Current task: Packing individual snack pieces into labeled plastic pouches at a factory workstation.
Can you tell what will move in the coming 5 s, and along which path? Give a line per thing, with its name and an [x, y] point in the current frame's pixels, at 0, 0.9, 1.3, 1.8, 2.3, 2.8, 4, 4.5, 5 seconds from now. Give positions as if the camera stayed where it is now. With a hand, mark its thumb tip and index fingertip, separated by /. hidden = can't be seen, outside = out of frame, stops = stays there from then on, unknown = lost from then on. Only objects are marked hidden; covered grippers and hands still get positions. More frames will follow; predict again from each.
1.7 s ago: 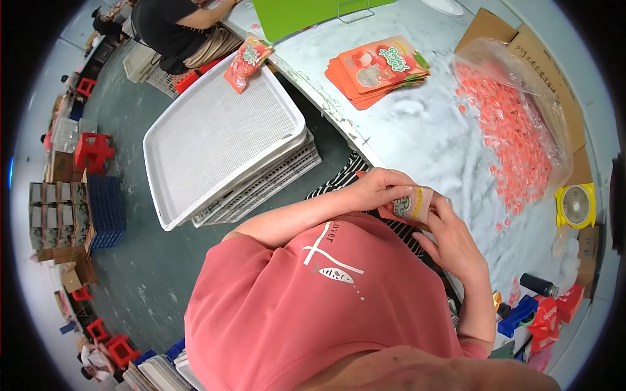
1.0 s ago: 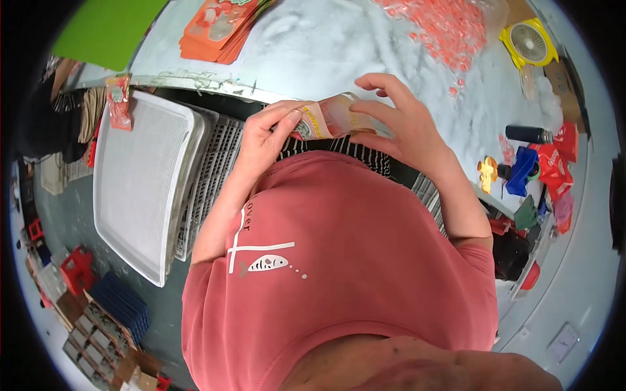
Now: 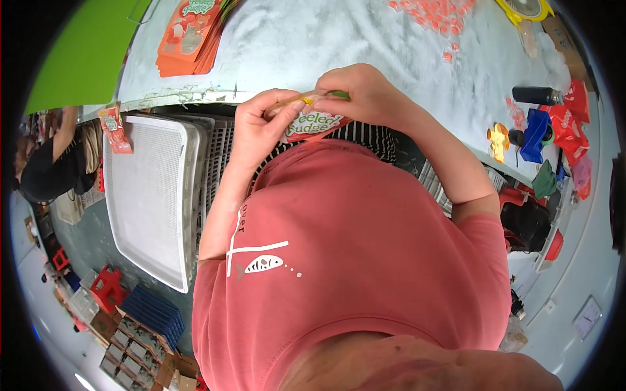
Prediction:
orange snack pouch: [313, 119] [304, 109] [299, 94] [230, 99] [142, 126] [140, 129] [136, 133] stops
orange snack pouch: [193, 22] [193, 22] [193, 22] [193, 22] [193, 22] [193, 22] [212, 19] [219, 75] [246, 89]
left hand: [298, 104]/[300, 100] [270, 92]/[275, 87] [257, 111]/[260, 102] [210, 130]/[208, 117] [127, 151]/[120, 159] [161, 119]/[137, 125] [181, 110]/[159, 102] [261, 63]/[253, 60] [280, 81]/[278, 84]
right hand: [319, 107]/[328, 100] [325, 100]/[325, 93] [322, 78]/[319, 77] [265, 69]/[261, 63] [247, 89]/[238, 87] [271, 35]/[266, 37] outside [273, 66]/[274, 64] [298, 63]/[306, 63]

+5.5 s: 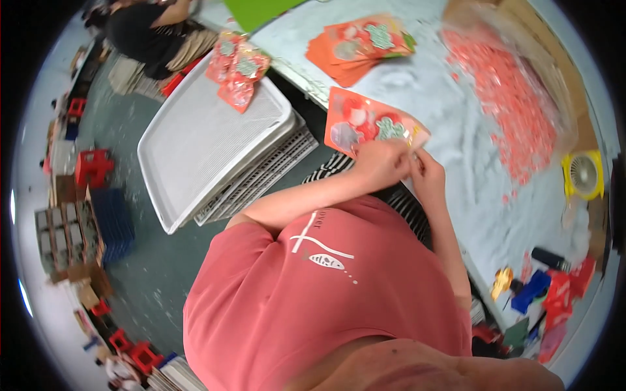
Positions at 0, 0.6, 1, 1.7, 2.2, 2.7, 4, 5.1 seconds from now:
orange snack pouch: [374, 124] [390, 141] [395, 145] [382, 187] [364, 178] [367, 182] [355, 183] [358, 182]
left hand: [403, 159]/[398, 157] [412, 195]/[406, 193] [407, 196]/[400, 193] [385, 198]/[395, 183] [367, 167]/[361, 170] [362, 177]/[369, 174] [348, 180]/[349, 178] [351, 181]/[351, 179]
right hand: [409, 161]/[405, 155] [408, 151]/[403, 135] [397, 158]/[397, 138] [387, 205]/[384, 200] [485, 155]/[497, 146] [469, 183]/[480, 172] [460, 140]/[460, 132] [453, 144]/[461, 137]

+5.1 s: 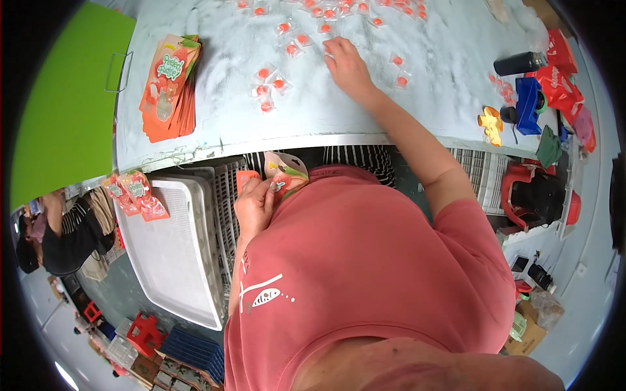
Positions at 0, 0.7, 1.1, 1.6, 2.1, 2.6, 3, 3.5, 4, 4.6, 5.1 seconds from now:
handful of wrapped red candies: [268, 88] [268, 88] [268, 88] [261, 72] [242, 78] [241, 85] stops
handful of wrapped red candies: hidden hidden hidden hidden hidden hidden hidden [339, 40] [346, 63] [325, 60] [316, 82]
right hand: [326, 59]/[326, 46] [260, 52]/[256, 39] [321, 43]/[316, 32] [243, 98]/[246, 48] [232, 68]/[229, 51] [284, 21]/[276, 10] [344, 44]/[330, 32] [340, 55]/[332, 39] [377, 83]/[376, 72] [315, 64]/[313, 50] [292, 76]/[286, 61]

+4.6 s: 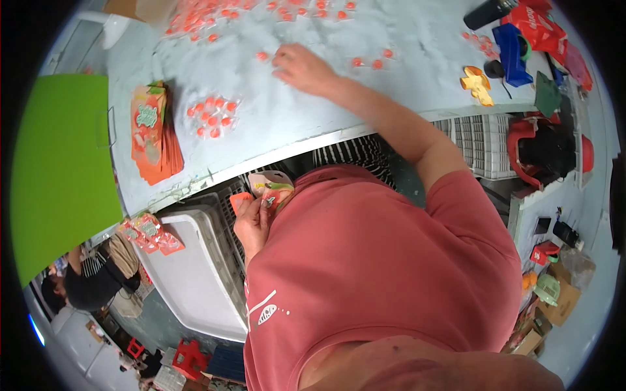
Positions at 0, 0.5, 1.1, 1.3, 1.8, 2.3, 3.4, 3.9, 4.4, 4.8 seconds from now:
orange snack pouch: [268, 193] [269, 187] [267, 191] [267, 188] [260, 198] [211, 176] [213, 126] [205, 121] [202, 133] [210, 130]
handful of wrapped red candies: [287, 66] [283, 91] [283, 93] [283, 93] [259, 99] [258, 83] [209, 90] [200, 101] hidden hidden
left hand: [265, 202]/[264, 198] [264, 199]/[262, 196] [263, 201]/[262, 197] [262, 199]/[260, 195] [254, 210]/[251, 208] [210, 199]/[203, 194] [211, 145]/[207, 129] [212, 149]/[202, 133] [183, 158]/[165, 150] [195, 146]/[198, 139]
right hand: [277, 74]/[271, 61] [257, 92]/[248, 80] [365, 48]/[362, 35] [356, 67]/[357, 42] [265, 124]/[242, 93] [253, 88]/[251, 82] [190, 103]/[187, 93] [179, 95]/[178, 93] [206, 130]/[198, 128] [220, 133]/[212, 133]

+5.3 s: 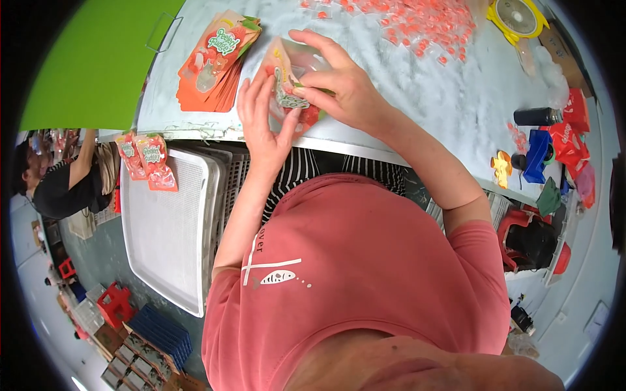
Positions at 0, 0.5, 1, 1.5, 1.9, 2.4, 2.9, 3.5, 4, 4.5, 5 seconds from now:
orange snack pouch: [291, 88] [276, 109] [217, 145] [231, 138] [264, 117] [280, 104] [279, 112] [248, 107] [237, 121] [272, 116] [298, 138]
handful of wrapped red candies: [281, 73] [281, 73] [272, 86] [286, 76] [271, 75] hidden hidden hidden hidden hidden hidden
left hand: [293, 107]/[269, 79] [257, 118]/[255, 112] [205, 156]/[202, 149] [217, 147]/[214, 141] [250, 120]/[247, 109] [266, 107]/[265, 93] [266, 112]/[263, 99] [235, 128]/[230, 121] [226, 138]/[220, 131] [273, 129]/[270, 119] [280, 125]/[288, 121]
right hand: [301, 91]/[300, 85] [317, 104]/[307, 81] [273, 110]/[259, 74] [275, 81]/[276, 77] [264, 94]/[267, 79] [276, 54]/[279, 46] [275, 64]/[277, 49] [305, 47]/[296, 40] [280, 77]/[272, 73] [286, 121]/[285, 107] [323, 153]/[320, 143]

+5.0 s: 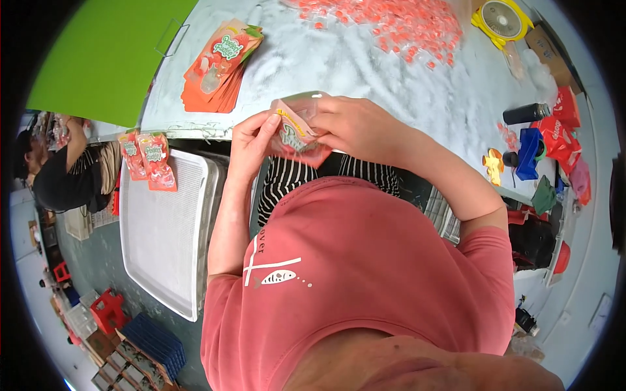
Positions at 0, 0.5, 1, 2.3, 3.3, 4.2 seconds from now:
orange snack pouch: [297, 131] [314, 140] [307, 133] [317, 153] [181, 155] [183, 157]
left hand: [281, 119]/[289, 117] [296, 133]/[304, 126] [274, 136]/[281, 129] [304, 134]/[307, 132] [161, 179]/[154, 176] [197, 171]/[165, 169]
right hand: [320, 144]/[318, 134] [327, 167]/[320, 148] [342, 139]/[339, 127] [324, 140]/[336, 139] [186, 122]/[188, 121] [262, 34]/[274, 24]

